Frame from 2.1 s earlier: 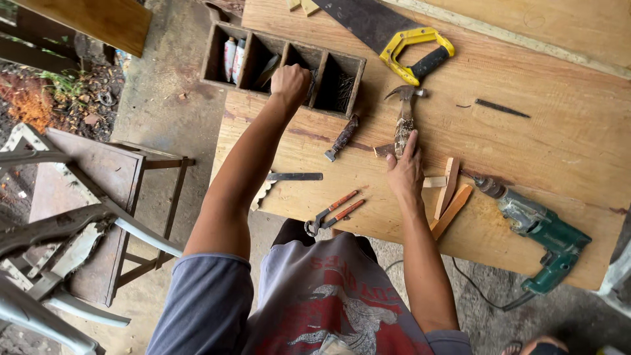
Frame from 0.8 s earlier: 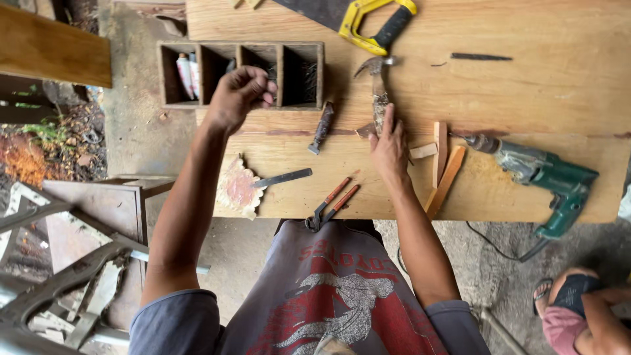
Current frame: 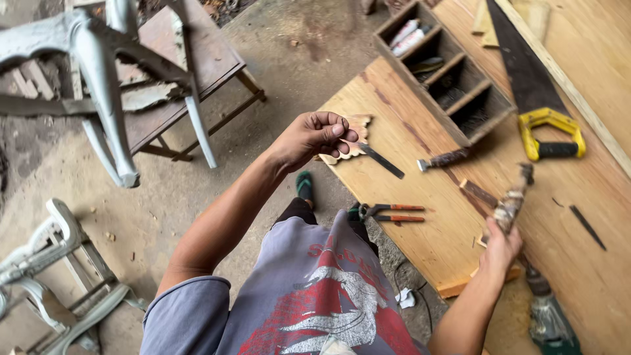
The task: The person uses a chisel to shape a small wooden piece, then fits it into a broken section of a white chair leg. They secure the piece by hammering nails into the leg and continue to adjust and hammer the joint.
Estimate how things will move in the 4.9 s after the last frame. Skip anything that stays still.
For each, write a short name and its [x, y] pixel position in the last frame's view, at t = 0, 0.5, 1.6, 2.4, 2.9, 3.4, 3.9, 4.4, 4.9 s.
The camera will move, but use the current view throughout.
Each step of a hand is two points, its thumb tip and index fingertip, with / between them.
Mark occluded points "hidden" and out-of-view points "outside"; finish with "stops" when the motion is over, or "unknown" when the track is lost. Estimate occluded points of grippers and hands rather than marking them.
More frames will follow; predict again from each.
claw hammer with wrapped wooden handle: [512, 202] [399, 162] [98, 79] [51, 93] [34, 91] [65, 104] [73, 65] [80, 71] [75, 73]
white wooden chair frame: [94, 69] [94, 69] [21, 112] [29, 106] [31, 105] [25, 110] [45, 105] [60, 101] [60, 101]
small metal nail: [347, 131] [179, 149] outside outside outside outside outside stops
left hand: [340, 127]/[347, 132] [210, 144]/[219, 141] [53, 122]/[43, 118] [51, 113]/[45, 109] [52, 112]/[47, 109] [46, 115]/[39, 111] [67, 118]/[78, 126] [69, 110]/[103, 128] [70, 112]/[104, 131]
right hand: [489, 218]/[500, 212] [378, 197]/[384, 187] [113, 120]/[119, 104] [60, 121]/[61, 96] [43, 122]/[40, 93] [69, 124]/[75, 98] [74, 101]/[103, 91] [82, 104]/[105, 94] [77, 105]/[100, 94]

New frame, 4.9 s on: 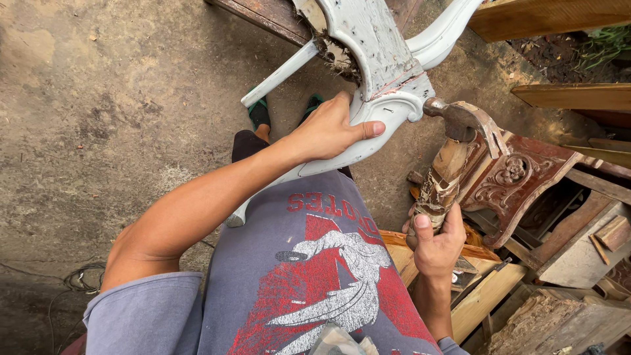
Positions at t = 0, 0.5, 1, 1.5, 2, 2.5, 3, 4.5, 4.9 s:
claw hammer with wrapped wooden handle: [447, 168] [435, 170] [448, 170] [423, 165] [422, 160] [420, 156] [421, 150] [525, 156] [402, 114]
white wooden chair frame: [375, 57] [365, 54] [365, 47] [365, 44] [358, 39] [358, 34] [353, 28] [343, 25] [350, 27]
left hand: [382, 130]/[348, 119] [378, 124]/[344, 115] [376, 117]/[340, 115] [377, 116]/[341, 114] [371, 110]/[335, 107] [381, 115]/[333, 92] [367, 105]/[327, 83] [357, 94]/[319, 79] [365, 96]/[324, 80]
right hand: [421, 214]/[427, 198] [413, 219]/[426, 197] [438, 206]/[422, 193] [421, 196]/[397, 186] [419, 191]/[397, 181] [414, 191]/[397, 180] [417, 186]/[400, 174] [419, 188]/[447, 146] [417, 170]/[435, 144]

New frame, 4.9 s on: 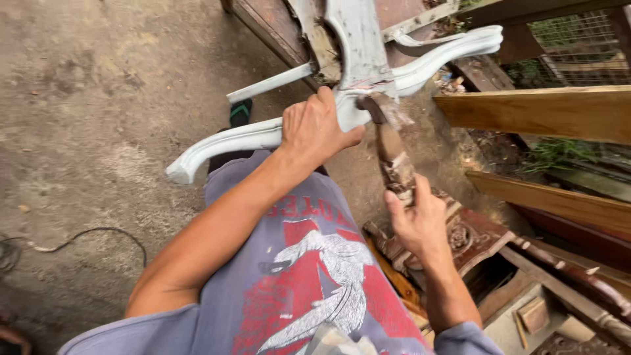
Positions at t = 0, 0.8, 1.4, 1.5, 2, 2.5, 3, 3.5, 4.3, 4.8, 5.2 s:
claw hammer with wrapped wooden handle: [392, 150] [489, 202] [468, 192] [469, 192] [454, 196] [443, 199] [441, 216] [425, 238] outside [308, 349] [308, 344]
white wooden chair frame: [360, 64] [363, 63] [402, 81] [414, 81] [443, 78] [424, 104] [417, 111] [416, 121] outside stops
left hand: [360, 127]/[326, 104] [364, 127]/[330, 103] [324, 137]/[313, 104] [335, 142]/[330, 107] [362, 163]/[377, 113] [363, 163]/[382, 120] [366, 155]/[387, 120] [369, 158]/[395, 126] [436, 238]/[439, 243] [403, 304]/[403, 298] [394, 287]/[394, 284]
right hand: [398, 203]/[416, 182] [438, 243]/[454, 212] [443, 222]/[434, 207] [441, 220]/[433, 206] [430, 216]/[422, 205] [419, 217]/[413, 208] [417, 232]/[410, 223] [402, 250]/[396, 242] outside [298, 348]/outside [301, 343]/outside

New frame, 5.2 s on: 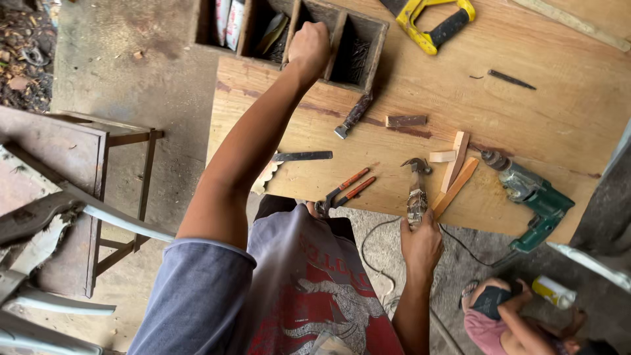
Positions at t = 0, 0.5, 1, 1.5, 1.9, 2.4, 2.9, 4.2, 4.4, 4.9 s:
claw hammer with wrapped wooden handle: [417, 192] [414, 195] [413, 193] [412, 190] [411, 190] [422, 169] [286, 138] [18, 305] [8, 312] outside
white wooden chair frame: [44, 232] [44, 232] [44, 232] [44, 232] [44, 232] [44, 232] [44, 232] [18, 247] [19, 250] [26, 246]
small metal nail: hidden hidden hidden [313, 64] [315, 63] [228, 179] [141, 295] outside outside outside
left hand: [322, 33]/[319, 33] [309, 58]/[305, 57] [307, 46]/[307, 53] [308, 42]/[307, 45] [310, 51]/[314, 45] [276, 99]/[279, 95] [130, 295]/[135, 288] outside outside outside
right hand: [404, 219]/[433, 208] [399, 220]/[428, 212] [398, 217]/[423, 209] [396, 216]/[424, 208] [395, 215]/[423, 208] [409, 197]/[411, 190] [300, 174]/[299, 163] [51, 342]/[67, 315] [40, 347]/[51, 316] [30, 346]/[31, 317]

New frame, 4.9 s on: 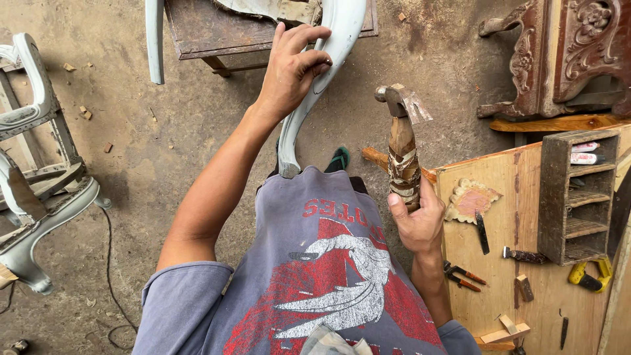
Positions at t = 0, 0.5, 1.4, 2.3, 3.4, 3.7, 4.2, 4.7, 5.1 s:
claw hammer with wrapped wooden handle: [402, 146] [387, 133] [375, 129] [426, 133] [405, 132] [386, 129] [375, 119] [383, 127] [409, 128]
white wooden chair frame: [315, 30] [320, 29] [334, 26] [334, 39] [337, 59] [347, 54] [353, 51] [356, 54] [355, 62]
small metal nail: [330, 63] [335, 68] [336, 70] [350, 61] [350, 61] [350, 61] [350, 61] hidden hidden
left hand: [327, 68]/[326, 63] [329, 70]/[328, 65] [328, 66]/[329, 63] [333, 27]/[329, 15] [353, 37]/[353, 31] [352, 35]/[352, 32] [352, 32]/[351, 31] stops
right hand: [391, 194]/[400, 175] [379, 183]/[394, 158] [365, 179]/[384, 148] [402, 181]/[410, 167] [381, 176]/[399, 162] [364, 170]/[387, 154] [355, 165]/[371, 157] [352, 168]/[377, 154] [363, 168]/[391, 158]

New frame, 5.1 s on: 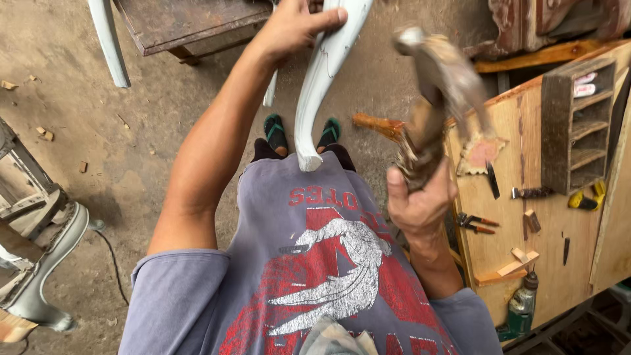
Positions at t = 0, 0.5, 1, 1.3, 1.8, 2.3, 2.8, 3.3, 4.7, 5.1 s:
claw hammer with wrapped wooden handle: [427, 116] [424, 109] [401, 111] [377, 103] [419, 108] [380, 99] [433, 171] [487, 142] [508, 125] [525, 161]
white wooden chair frame: [330, 35] [331, 35] [334, 38] [334, 40] [332, 33] [336, 28] [336, 11] [336, 16] [351, 56] [373, 7]
left hand: [341, 19]/[335, 12] [344, 19]/[341, 15] [345, 19]/[341, 16] [348, 21]/[344, 19] [342, 16]/[339, 15] [342, 16]/[340, 12] [344, 16]/[340, 16] [353, 1]/[339, 12] [373, 22]/[348, 1] outside
right hand: [388, 165]/[411, 147] [401, 163]/[420, 153] [386, 164]/[407, 155] [377, 154]/[408, 132] [382, 150]/[408, 130] [371, 145]/[393, 135] [411, 195]/[415, 195] [470, 173]/[467, 162] [500, 151]/[487, 144] [509, 187]/[499, 178]

